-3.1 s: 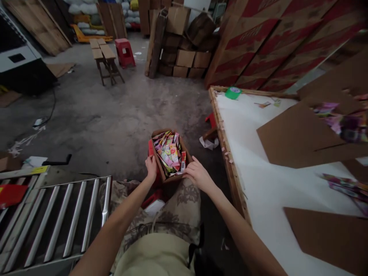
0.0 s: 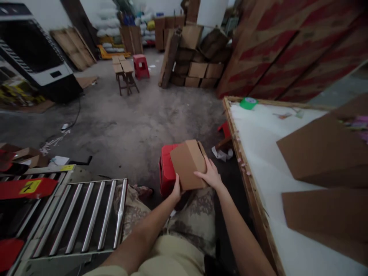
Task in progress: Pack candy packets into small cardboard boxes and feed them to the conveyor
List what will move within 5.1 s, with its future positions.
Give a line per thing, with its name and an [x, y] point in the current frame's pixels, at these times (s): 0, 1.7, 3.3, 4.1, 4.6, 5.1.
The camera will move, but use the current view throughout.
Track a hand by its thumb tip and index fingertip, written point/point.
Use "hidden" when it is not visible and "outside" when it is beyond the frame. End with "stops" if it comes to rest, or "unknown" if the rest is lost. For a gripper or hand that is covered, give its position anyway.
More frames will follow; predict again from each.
small cardboard box of candy packets: [189, 164] outside hidden hidden hidden hidden
small cardboard box of candy packets: [328, 219] [328, 219] [185, 161] [181, 161] [179, 162] [182, 164]
left hand: [176, 174]/[186, 177] [66, 199]/[47, 186] [167, 160]/[170, 162] [173, 143]/[171, 149] stops
right hand: [195, 171]/[205, 155] [170, 203]/[168, 192] [200, 177]/[201, 181] [167, 169]/[168, 161] [182, 163]/[175, 158] [176, 155]/[177, 154]

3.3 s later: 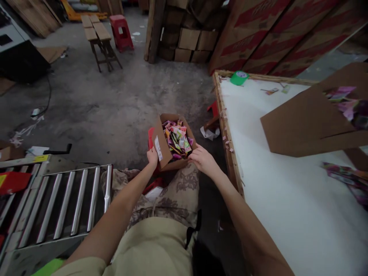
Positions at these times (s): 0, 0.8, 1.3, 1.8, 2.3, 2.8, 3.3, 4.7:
small cardboard box of candy packets: [174, 143] [170, 147] [169, 148] [171, 148] [165, 149] [167, 150] [130, 165] hidden
left hand: [155, 143]/[159, 146] [161, 125]/[160, 132] [165, 126]/[162, 130] [164, 126]/[162, 129] [161, 123]/[160, 123] [154, 160]/[164, 164] [116, 180]/[132, 169] [88, 185]/[69, 172]
right hand: [189, 158]/[190, 162] [156, 153]/[157, 144] [171, 145]/[163, 141] [164, 138]/[166, 136] [160, 146]/[176, 136] [169, 160]/[177, 140] [132, 182]/[135, 152] [178, 190]/[173, 180]

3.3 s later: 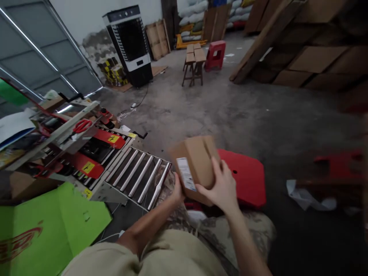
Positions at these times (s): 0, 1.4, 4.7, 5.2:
small cardboard box of candy packets: hidden hidden [253, 194] [252, 176]
left hand: [176, 173]/[191, 172] [160, 163]/[154, 147] [268, 173]/[263, 179] [261, 152]/[253, 157]
right hand: [197, 183]/[213, 159] [245, 229]/[239, 214] unknown

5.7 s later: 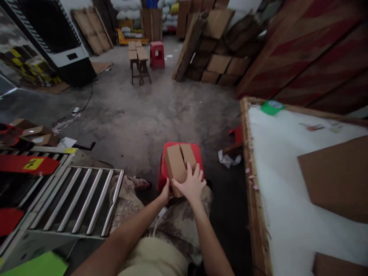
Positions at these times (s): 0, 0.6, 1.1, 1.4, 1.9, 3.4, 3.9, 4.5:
small cardboard box of candy packets: [182, 167] [139, 169] [67, 203] [68, 199] [64, 193] hidden hidden hidden
small cardboard box of candy packets: [342, 266] [342, 266] [342, 266] [342, 266] [342, 266] outside outside [182, 150]
left hand: [169, 173]/[177, 177] [130, 182]/[144, 177] [39, 216]/[31, 210] [66, 193]/[64, 182] [82, 187]/[82, 173] [171, 176]/[170, 167] [228, 211]/[243, 243] [166, 151]/[166, 150]
right hand: [176, 177]/[190, 161] [132, 192]/[140, 167] [75, 214]/[75, 194] [75, 215]/[87, 198] [100, 184]/[101, 179] outside unknown

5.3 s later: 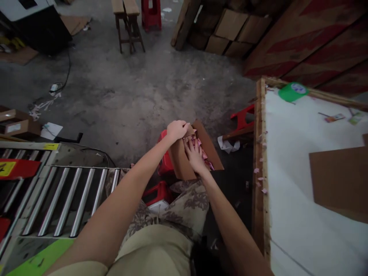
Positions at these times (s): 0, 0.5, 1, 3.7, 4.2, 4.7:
small cardboard box of candy packets: [193, 152] [188, 151] [179, 163] hidden hidden hidden
small cardboard box of candy packets: hidden [335, 266] hidden outside outside [207, 166]
left hand: [188, 122]/[185, 128] [184, 121]/[183, 122] [165, 168]/[178, 173] [259, 258]/[256, 260] [261, 244]/outside unknown
right hand: [183, 153]/[184, 139] [189, 153]/[204, 141] [181, 175]/[195, 155] outside unknown

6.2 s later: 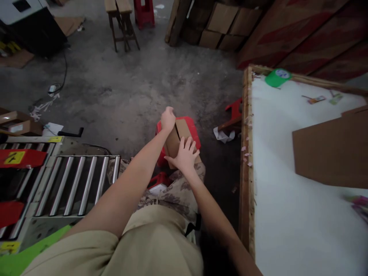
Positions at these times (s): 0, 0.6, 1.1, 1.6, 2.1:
small cardboard box of candy packets: [179, 140] [182, 146] [72, 178] [61, 191] hidden
left hand: [168, 111]/[171, 109] [165, 152]/[174, 152] [70, 200]/[76, 190] [96, 190]/[75, 177] unknown
right hand: [165, 157]/[183, 138] [182, 157]/[200, 139] [80, 205]/[60, 177] [106, 171]/[103, 154] [172, 177]/[169, 169]

